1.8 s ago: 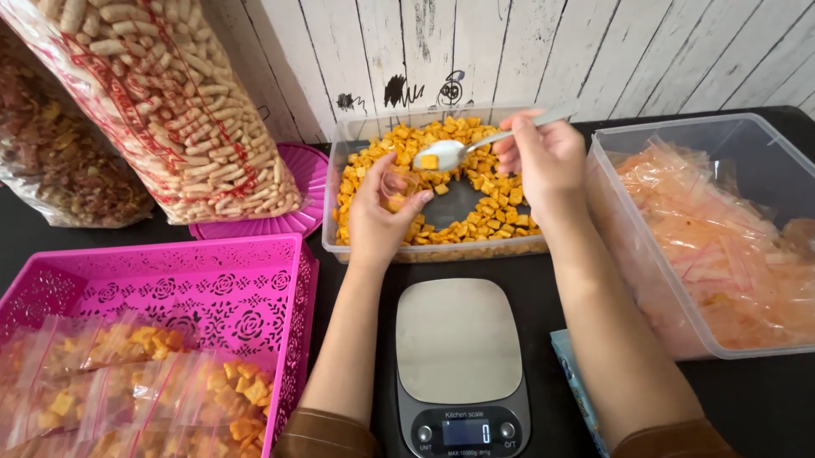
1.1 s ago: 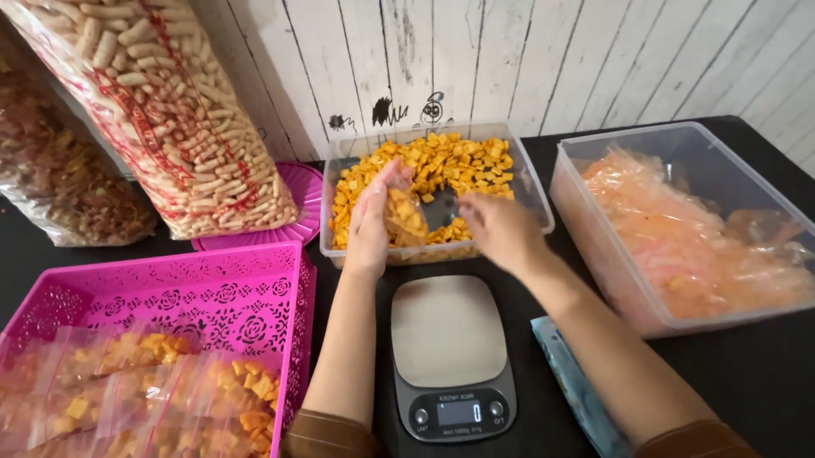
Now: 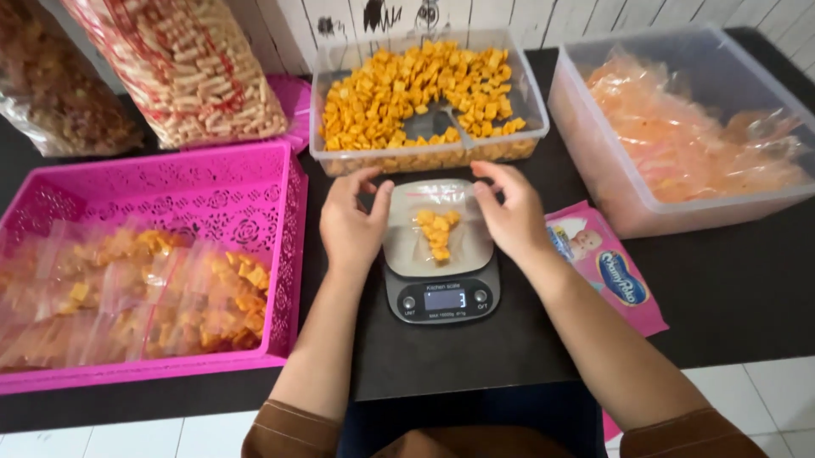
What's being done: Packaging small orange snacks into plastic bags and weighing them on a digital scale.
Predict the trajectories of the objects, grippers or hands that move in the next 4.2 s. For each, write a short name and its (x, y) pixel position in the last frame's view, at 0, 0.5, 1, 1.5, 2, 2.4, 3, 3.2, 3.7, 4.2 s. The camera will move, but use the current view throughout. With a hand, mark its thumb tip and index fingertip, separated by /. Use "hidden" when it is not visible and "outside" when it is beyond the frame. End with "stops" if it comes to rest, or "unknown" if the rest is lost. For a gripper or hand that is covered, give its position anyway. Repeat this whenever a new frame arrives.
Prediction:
small clear zip bag: (438, 225) (438, 225) (448, 236) (181, 202) (178, 235) hidden hidden hidden hidden hidden
left hand: (387, 184)/(375, 169) (384, 184)/(373, 169) (451, 201)/(451, 196) (147, 198)/(147, 206) (155, 224)/(119, 218) (190, 221)/(188, 209) (388, 146)/(381, 128) (379, 151)/(381, 133) (375, 155)/(382, 141) (377, 156)/(383, 142)
right hand: (475, 185)/(472, 164) (490, 183)/(485, 168) (505, 174)/(497, 158) (510, 171)/(505, 158) (511, 174)/(504, 158) (507, 173)/(502, 160) (541, 143)/(533, 130) (648, 52)/(638, 44) (623, 90)/(615, 93) (639, 29)/(639, 63)

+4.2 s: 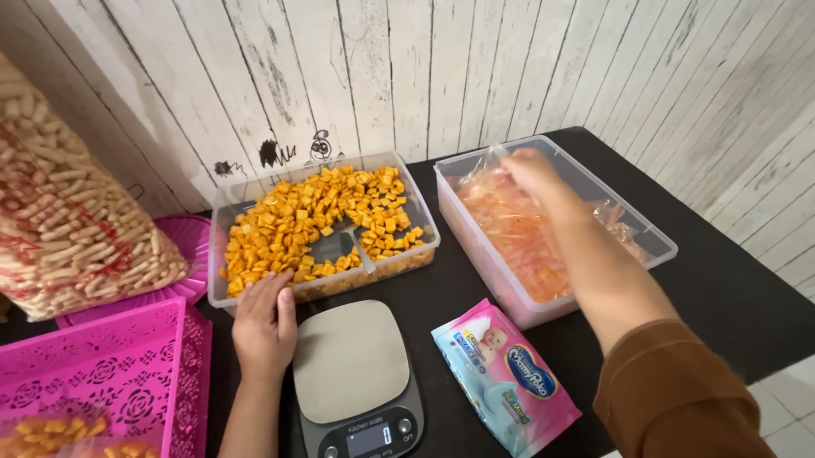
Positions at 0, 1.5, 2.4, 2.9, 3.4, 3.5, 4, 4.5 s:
metal spoon: (360, 249) hidden (348, 203) (337, 229) (354, 191) (350, 188) (304, 214) (358, 214)
small clear zip bag: (494, 163) (306, 252) (267, 244) (270, 244) (280, 246) (283, 246) (289, 244) (273, 245)
left hand: (284, 291)/(289, 275) (336, 271)/(305, 218) (295, 239)/(263, 214) (295, 240)/(265, 216) (315, 255)/(275, 221) (317, 253)/(277, 218) (317, 246)/(290, 215) (295, 242)/(267, 215)
right hand: (494, 146)/(503, 170) (312, 243)/(299, 238) (340, 205)/(352, 223) (343, 216)/(335, 225) (371, 175)/(362, 183) (364, 172)/(356, 180) (301, 217)/(295, 220) (363, 204)/(362, 211)

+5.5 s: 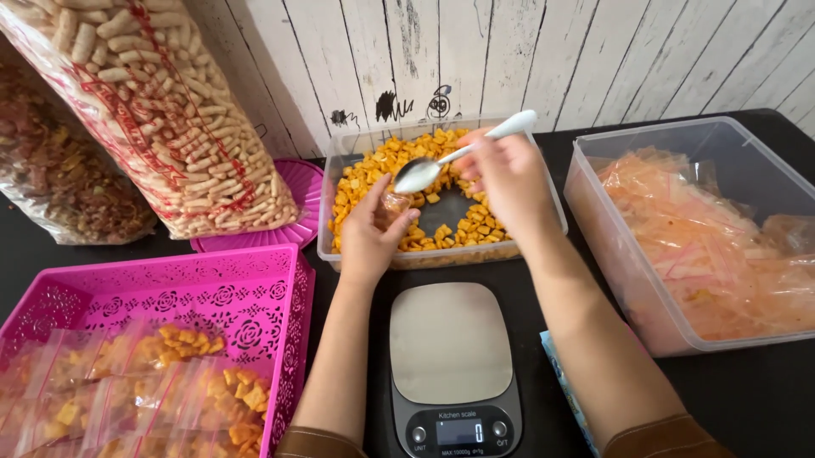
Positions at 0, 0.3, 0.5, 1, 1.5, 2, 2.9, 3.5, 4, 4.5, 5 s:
metal spoon: (461, 151) (485, 184) (471, 198) (464, 201) (484, 174) (439, 173) (467, 200) (458, 202) (466, 194) (461, 198) (469, 195)
right hand: (476, 140)/(463, 144) (494, 167)/(487, 175) (478, 186)/(469, 198) (466, 190)/(458, 199) (498, 158)/(485, 166) (445, 162)/(435, 165) (475, 185)/(467, 193) (467, 187)/(459, 194) (477, 178)/(469, 186) (469, 190)/(461, 193) (487, 180)/(474, 187)

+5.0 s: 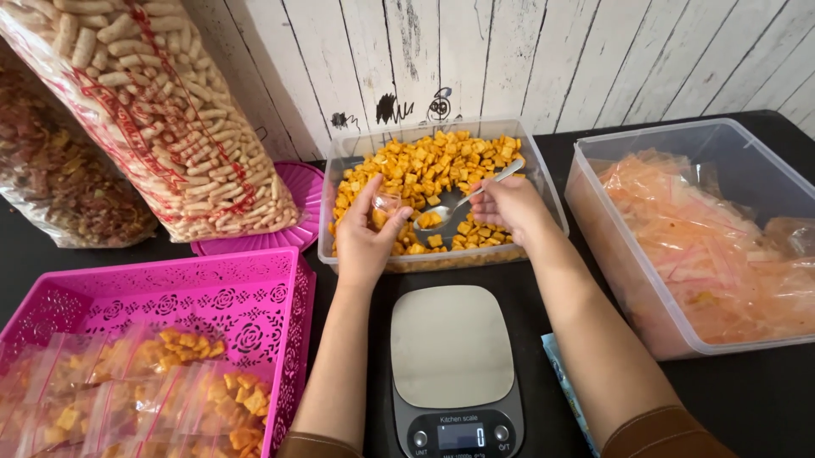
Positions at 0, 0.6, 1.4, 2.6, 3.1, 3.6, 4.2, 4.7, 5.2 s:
metal spoon: (469, 196) (471, 204) (442, 166) (462, 225) stops
small clear zip bag: (385, 210) (384, 210) (392, 212) (440, 293) (449, 348) (456, 350) (458, 350) (332, 342) (194, 353)
left hand: (412, 211)/(378, 173) (413, 210)/(379, 173) (422, 216)/(387, 174) (420, 255)/(453, 229) (439, 315)/(441, 304) (404, 302)/(392, 286) (441, 313)/(432, 291) (306, 320)/(318, 312) (190, 359)/(177, 349)
right hand: (487, 181)/(474, 188) (480, 192)/(473, 200) (452, 163)/(441, 162) (457, 265)/(452, 245) (458, 316)/(458, 310) (505, 303)/(495, 278) (513, 301)/(507, 280) (532, 291)/(528, 270) (532, 289)/(528, 272)

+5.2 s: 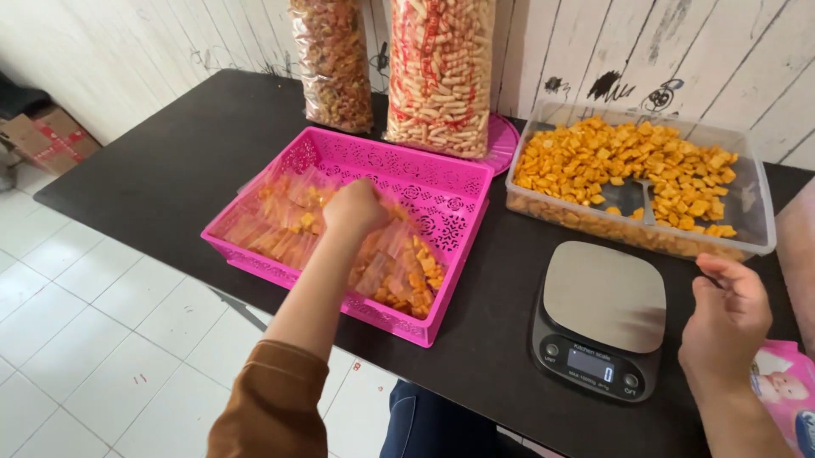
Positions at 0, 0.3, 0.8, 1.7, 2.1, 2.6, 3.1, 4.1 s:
small clear zip bag: hidden hidden hidden hidden outside (698, 187) (617, 172) (615, 179)
left hand: (382, 217)/(375, 208) (416, 195)/(413, 181) (541, 186)/(539, 168) (542, 214)/(558, 204) (543, 214)/(560, 205) (562, 211)/(565, 182) (602, 167)/(598, 162) (637, 209)/(628, 121)
right hand: (703, 280)/(708, 261) (698, 280)/(704, 264) (683, 281)/(691, 265) outside outside (712, 202)/(716, 167) (638, 162)/(635, 155) (619, 178)/(612, 166)

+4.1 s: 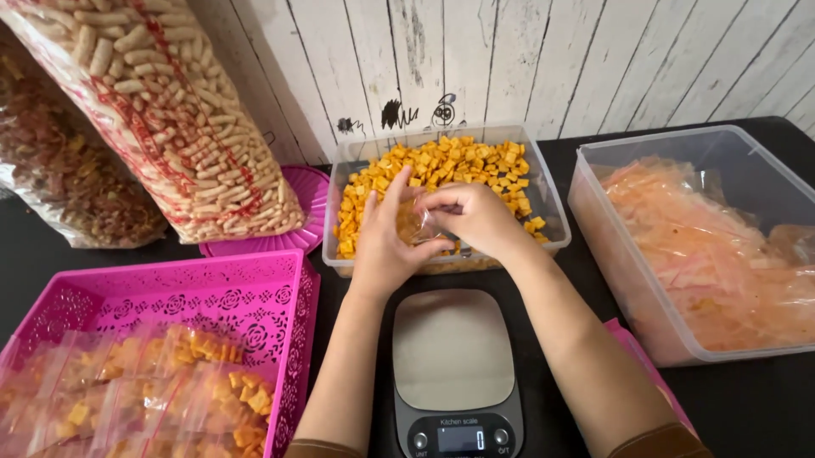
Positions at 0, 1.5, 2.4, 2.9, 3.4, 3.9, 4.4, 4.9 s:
metal spoon: hidden (479, 177) (436, 178) (478, 190) (476, 191) (444, 174) (482, 200) (485, 190)
small clear zip bag: (423, 224) (391, 217) (392, 216) (392, 213) (393, 216) (395, 221) (393, 215) (395, 215)
left hand: (454, 247)/(407, 168) (423, 222)/(390, 192) (423, 222)/(392, 188) (418, 221)/(386, 187) stops
right hand: (428, 219)/(417, 210) (516, 156)/(503, 162) (468, 159)/(455, 159) (503, 166)/(492, 177) (505, 170)/(493, 179) (471, 154)/(459, 159) (507, 171)/(496, 182) (519, 161)/(508, 171)

